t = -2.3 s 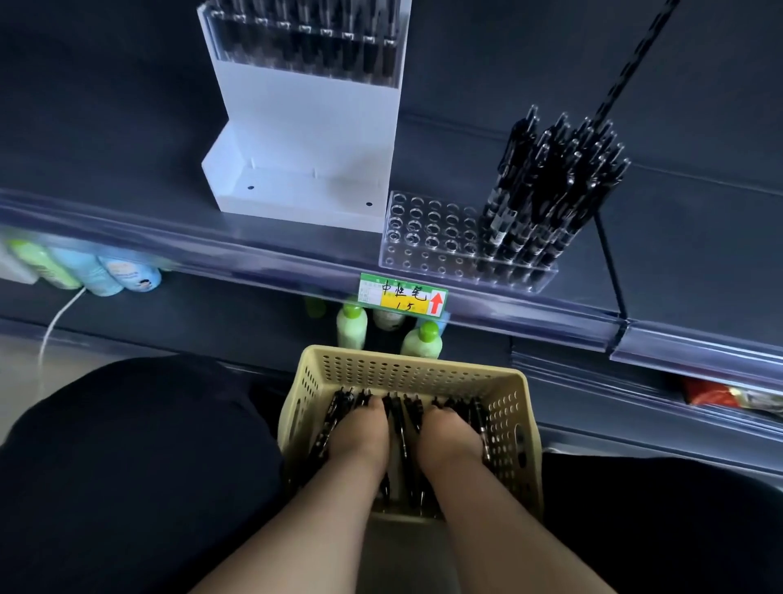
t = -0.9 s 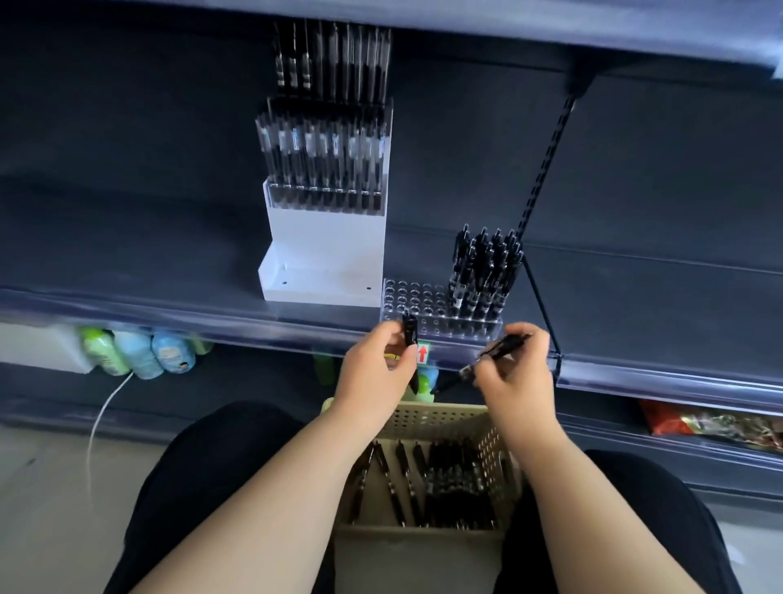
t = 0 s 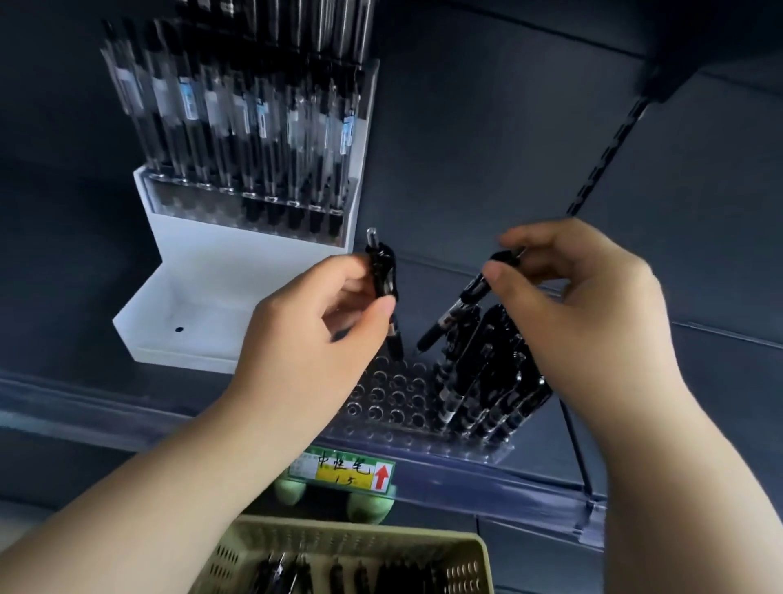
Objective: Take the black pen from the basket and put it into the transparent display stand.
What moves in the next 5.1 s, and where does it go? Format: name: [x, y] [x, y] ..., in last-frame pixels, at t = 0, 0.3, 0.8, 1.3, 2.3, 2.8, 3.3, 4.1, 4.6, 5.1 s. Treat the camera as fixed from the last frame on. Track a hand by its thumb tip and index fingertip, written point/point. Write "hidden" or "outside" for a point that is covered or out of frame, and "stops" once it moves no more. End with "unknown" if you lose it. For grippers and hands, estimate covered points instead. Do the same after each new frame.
black pen: [385, 294] [377, 308] [376, 308] [399, 307] [435, 347] hidden hidden hidden hidden hidden
black pen: [469, 298] [449, 308] [431, 330] [430, 329] hidden hidden hidden hidden hidden hidden
black pen: hidden hidden hidden hidden hidden hidden hidden hidden outside [319, 578]
black pen: hidden hidden hidden hidden hidden hidden hidden [359, 586] outside outside
left hand: [392, 306]/[397, 284] [387, 327]/[393, 305] [385, 326]/[388, 300] [402, 324]/[406, 287] [437, 356]/[433, 342] [387, 435]/[390, 409] outside outside outside [324, 584]/[317, 582]
right hand: [484, 261]/[493, 247] [454, 277]/[453, 251] [457, 278]/[453, 244] [485, 295]/[445, 282] [509, 293]/[461, 282] [464, 457]/[418, 441] outside outside/[349, 587] outside outside/[355, 592]

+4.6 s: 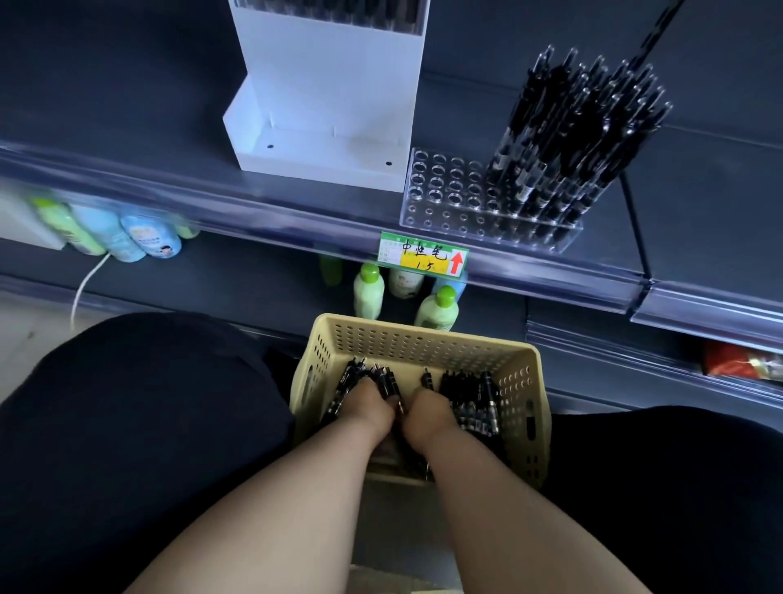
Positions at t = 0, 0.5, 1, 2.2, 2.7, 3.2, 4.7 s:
black pen: [394, 394] [404, 342] [443, 188] [497, 72] [506, 85] [524, 90] hidden
black pen: [427, 398] [426, 361] [538, 184] [541, 87] [534, 92] hidden hidden
left hand: [394, 394]/[378, 395] [408, 346]/[403, 345] [448, 184]/[443, 177] [510, 88]/[503, 81] [518, 91]/[511, 81] [539, 103]/[531, 91] [426, 345]/[427, 327]
right hand: [403, 407]/[408, 409] [420, 377]/[432, 356] [548, 149]/[574, 110] [549, 68]/[555, 28] [551, 70]/[536, 65] [557, 68]/[546, 66] [485, 336]/[471, 336]

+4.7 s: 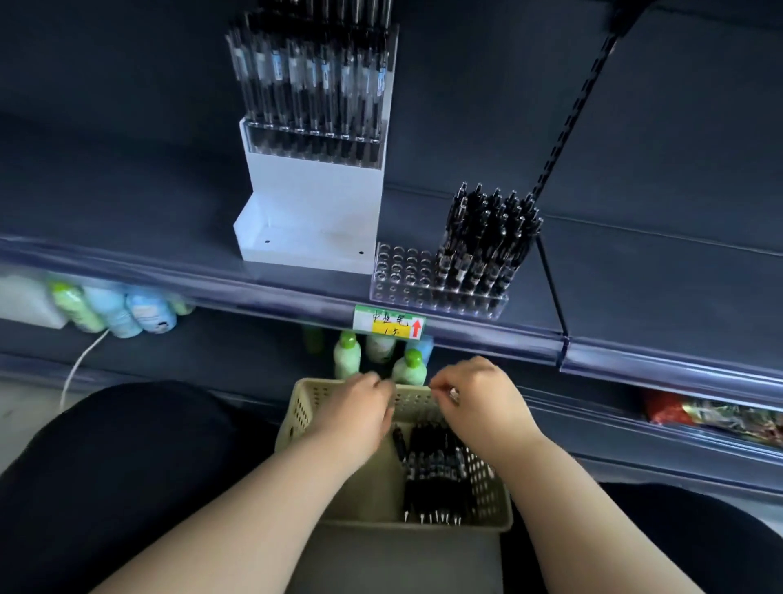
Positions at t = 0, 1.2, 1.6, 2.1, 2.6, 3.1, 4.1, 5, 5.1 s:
black pen: hidden hidden [377, 402] [392, 408] [404, 280] [408, 188] [396, 181] [432, 209] [433, 216]
black pen: hidden [383, 438] [392, 418] [405, 414] [478, 244] [455, 179] [437, 203] [443, 213] hidden
left hand: [393, 399]/[395, 384] [353, 439]/[354, 427] [378, 403]/[371, 398] [395, 390]/[391, 371] [407, 272]/[408, 251] [407, 180]/[408, 162] [393, 170]/[393, 159] [433, 212]/[437, 194] [434, 220]/[436, 206]
right hand: [439, 388]/[429, 388] [383, 433]/[395, 434] [381, 408]/[395, 404] [405, 389]/[414, 362] [489, 219]/[503, 197] [459, 156]/[468, 133] [439, 178]/[439, 161] [445, 176]/[430, 169] [449, 172]/[435, 165]

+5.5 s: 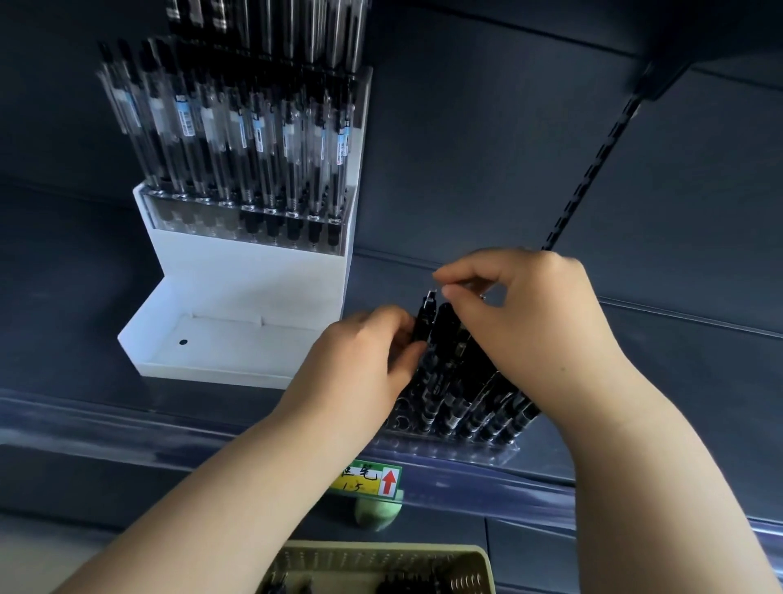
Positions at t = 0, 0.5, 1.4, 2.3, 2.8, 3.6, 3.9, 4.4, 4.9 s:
black pen: hidden hidden hidden outside outside outside [354, 478] [375, 352] [362, 343]
black pen: hidden hidden hidden hidden outside [406, 584] [444, 458] [447, 339] [432, 347]
left hand: [423, 342]/[417, 326] [423, 337]/[411, 322] outside outside outside [362, 574]/[352, 525] [363, 446]/[367, 409] [377, 313]/[389, 294] [363, 305]/[369, 281]
right hand: [447, 284]/[428, 273] [458, 291]/[436, 279] outside outside outside [405, 548]/[429, 510] [464, 397]/[467, 382] [445, 291]/[450, 267] [427, 301]/[435, 279]

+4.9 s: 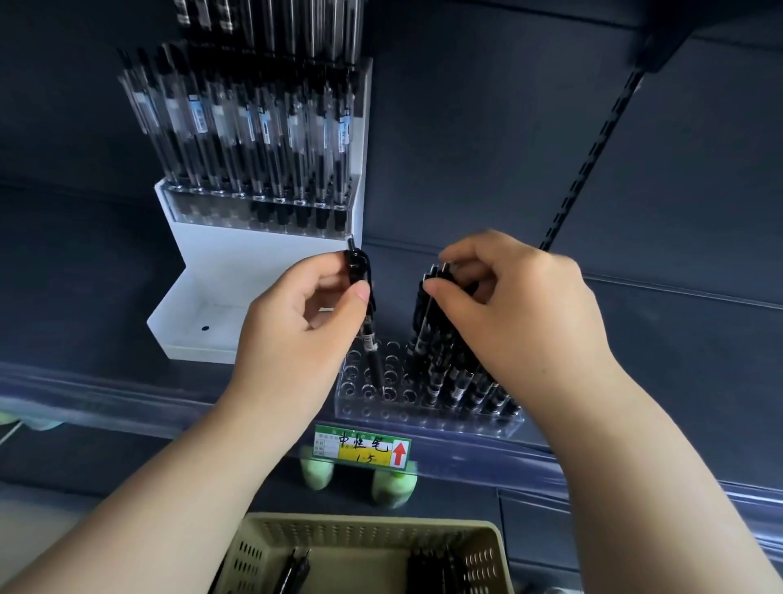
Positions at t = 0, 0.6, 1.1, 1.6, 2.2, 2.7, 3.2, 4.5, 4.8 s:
black pen: [366, 316] [390, 312] [412, 329] [426, 354] hidden hidden hidden hidden hidden
black pen: hidden hidden hidden hidden hidden hidden hidden outside [384, 585]
left hand: [366, 281]/[370, 258] [391, 301]/[399, 271] [415, 322]/[421, 287] [428, 358]/[430, 344] [388, 410]/[394, 391] outside/[337, 573] [294, 573]/[286, 575] [368, 574]/[359, 540] [386, 569]/[382, 534]
right hand: [425, 275]/[433, 255] [430, 292]/[422, 293] [436, 291]/[420, 283] [442, 286]/[429, 279] [447, 418]/[439, 419] outside outside outside/[401, 565] [400, 575]/[412, 569]

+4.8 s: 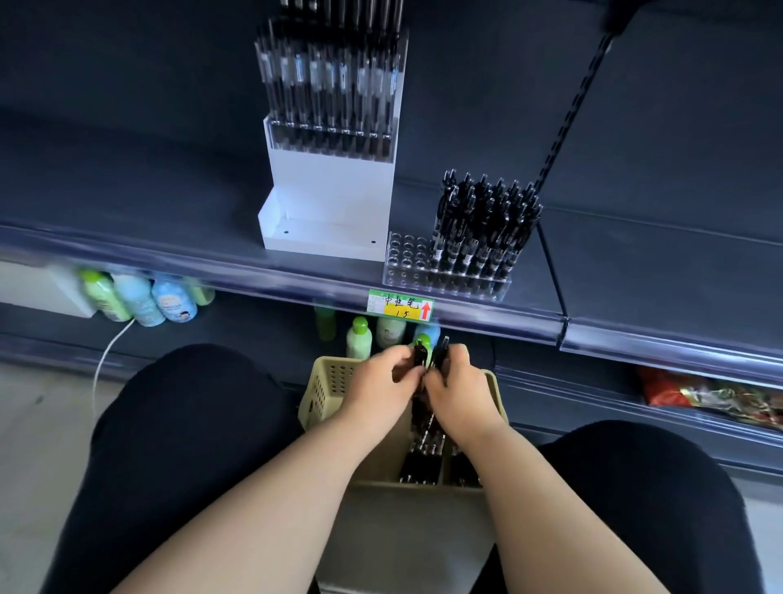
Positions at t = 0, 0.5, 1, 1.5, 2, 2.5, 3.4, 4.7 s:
black pen: [418, 377] [425, 271] [411, 179] [403, 175] [395, 172] [404, 174] [430, 208] hidden
black pen: [436, 374] [449, 263] [449, 144] [435, 174] [429, 185] [426, 191] hidden hidden
left hand: [420, 365]/[416, 352] [428, 264]/[427, 249] [412, 175]/[415, 155] [403, 170]/[406, 157] [395, 167]/[398, 151] [404, 167]/[406, 151] [430, 214]/[430, 204] [350, 420]/[365, 410]
right hand: [429, 365]/[437, 363] [446, 252]/[455, 237] [454, 125]/[462, 102] [438, 160]/[438, 135] [437, 163]/[433, 142] [438, 166]/[427, 167] [454, 159]/[441, 158] [446, 430]/[440, 436]

